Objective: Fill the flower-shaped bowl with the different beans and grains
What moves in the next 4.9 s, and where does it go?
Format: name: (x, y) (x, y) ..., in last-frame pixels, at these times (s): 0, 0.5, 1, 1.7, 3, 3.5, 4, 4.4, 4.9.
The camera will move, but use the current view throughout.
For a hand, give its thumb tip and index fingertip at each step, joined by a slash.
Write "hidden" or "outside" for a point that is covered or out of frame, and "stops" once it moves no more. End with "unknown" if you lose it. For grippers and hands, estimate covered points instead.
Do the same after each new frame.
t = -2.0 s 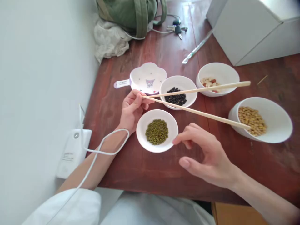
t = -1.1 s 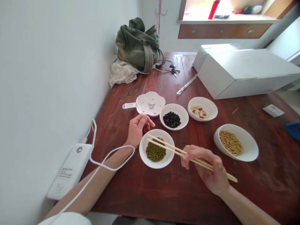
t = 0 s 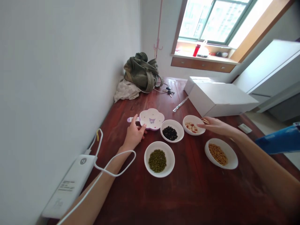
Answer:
pair of wooden chopsticks: (206, 121) hidden hidden (165, 108) (191, 101) (199, 108) (210, 118) (194, 130) (199, 129)
purple flower-shaped bowl: (152, 119) (148, 124) (148, 126) (148, 125) (149, 123) (141, 115) (149, 122) (147, 123) (151, 128)
white bowl for mixed grains: (194, 125) hidden hidden (140, 117) (188, 113) (193, 118) stops
left hand: (145, 125)/(138, 115) (135, 125)/(137, 116) (134, 125)/(137, 119) (135, 127)/(137, 120) (141, 124)/(135, 124) (136, 121)/(131, 121) (141, 126)/(143, 126) (140, 122)/(140, 120) (139, 124)/(140, 121)

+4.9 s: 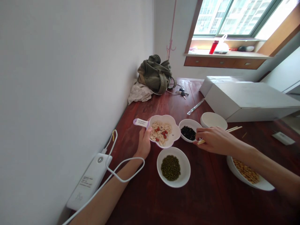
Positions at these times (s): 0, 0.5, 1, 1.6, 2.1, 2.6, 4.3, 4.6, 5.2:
pair of wooden chopsticks: (220, 135) (207, 126) (174, 120) (175, 119) (177, 118) (177, 120) (191, 116) (225, 118) (176, 99)
white bowl for black beans: (190, 131) (190, 131) (190, 131) (190, 131) (190, 131) (190, 131) (191, 130) (196, 113) (161, 110)
left hand: (152, 127)/(153, 123) (154, 127)/(155, 125) (152, 128)/(153, 127) (152, 127)/(153, 126) (152, 128)/(153, 126) (153, 127)/(154, 126) (147, 127)/(150, 128) (146, 125)/(151, 130) (149, 125)/(152, 131)
right hand: (195, 140)/(199, 143) (181, 133)/(179, 129) (158, 133)/(153, 125) (160, 140)/(156, 128) (165, 135)/(162, 129) (164, 138)/(158, 129) (184, 121)/(188, 120) (194, 108)/(198, 114) (169, 102)/(169, 105)

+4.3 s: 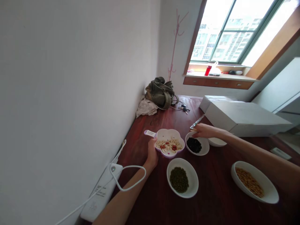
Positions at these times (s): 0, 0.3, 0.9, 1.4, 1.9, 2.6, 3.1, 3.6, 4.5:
pair of wooden chopsticks: (195, 131) (225, 134) (183, 116) (182, 122) (181, 127) (191, 111) (195, 117) (199, 124) (172, 137)
white bowl for black beans: (197, 144) (200, 128) (173, 124) (170, 127) (169, 126) (185, 121) (186, 130) stops
left hand: (157, 139)/(158, 140) (157, 137)/(161, 142) (160, 138)/(161, 143) (161, 137)/(163, 145) (161, 137)/(163, 145) unknown
right hand: (189, 136)/(192, 134) (198, 124)/(202, 129) (177, 117)/(176, 120) (176, 124)/(170, 119) (177, 127)/(171, 117) (187, 114)/(189, 116) (186, 127)/(190, 126) (191, 125)/(194, 129) (172, 142)/(170, 146)

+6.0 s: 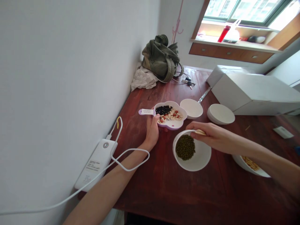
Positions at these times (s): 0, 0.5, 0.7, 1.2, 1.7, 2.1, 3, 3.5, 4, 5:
pair of wooden chopsticks: (202, 133) (194, 91) (189, 97) (186, 103) (198, 99) (198, 92) (199, 123) (191, 118) (185, 111) (291, 192)
purple flower-shaped bowl: (170, 116) (168, 119) (169, 119) (170, 119) (170, 118) (169, 118) (166, 115) (165, 116) (166, 116) (201, 152)
white bowl for green mung beans: (192, 150) (182, 107) (177, 109) (174, 109) (175, 109) (186, 104) (196, 136) (185, 130) (182, 122) (173, 112)
left hand: (159, 114)/(160, 113) (159, 114)/(159, 109) (159, 114)/(159, 110) (159, 114)/(160, 115) (158, 114)/(160, 115) (158, 115)/(159, 115) (156, 115)/(156, 111) (150, 115)/(153, 116) (150, 115)/(155, 117) (186, 139)/(190, 130)
right hand: (189, 134)/(187, 136) (184, 93)/(180, 94) (179, 98)/(171, 98) (184, 102)/(171, 96) (186, 106)/(170, 99) (192, 93)/(184, 89) (195, 127)/(197, 129) (187, 123)/(193, 127) (181, 113)/(181, 113) (247, 181)/(234, 177)

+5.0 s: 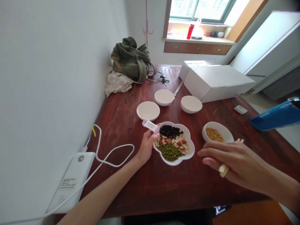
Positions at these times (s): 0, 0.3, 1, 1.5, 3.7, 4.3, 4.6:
pair of wooden chopsticks: (231, 158) (213, 154) (229, 158) (195, 151) (216, 132) (237, 142) (235, 134)
right hand: (204, 158)/(197, 158) (188, 160)/(188, 160) (205, 153)/(199, 151) (175, 161)/(179, 165) (199, 132)/(201, 134) (212, 130)/(221, 137) (214, 120)/(218, 126)

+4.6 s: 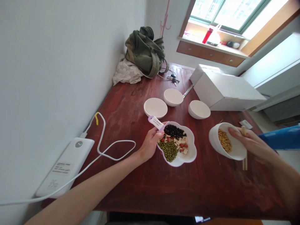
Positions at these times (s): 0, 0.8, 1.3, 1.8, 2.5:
pair of wooden chopsticks: (244, 148) (214, 140) (214, 145) (218, 148) (226, 149)
white bowl for soybeans: (228, 141) (191, 142) (190, 142) (193, 140) (199, 138)
right hand: (223, 130)/(226, 136) (194, 137)/(187, 125) (197, 142)/(189, 126) (200, 144)/(192, 124) (207, 140)/(199, 122)

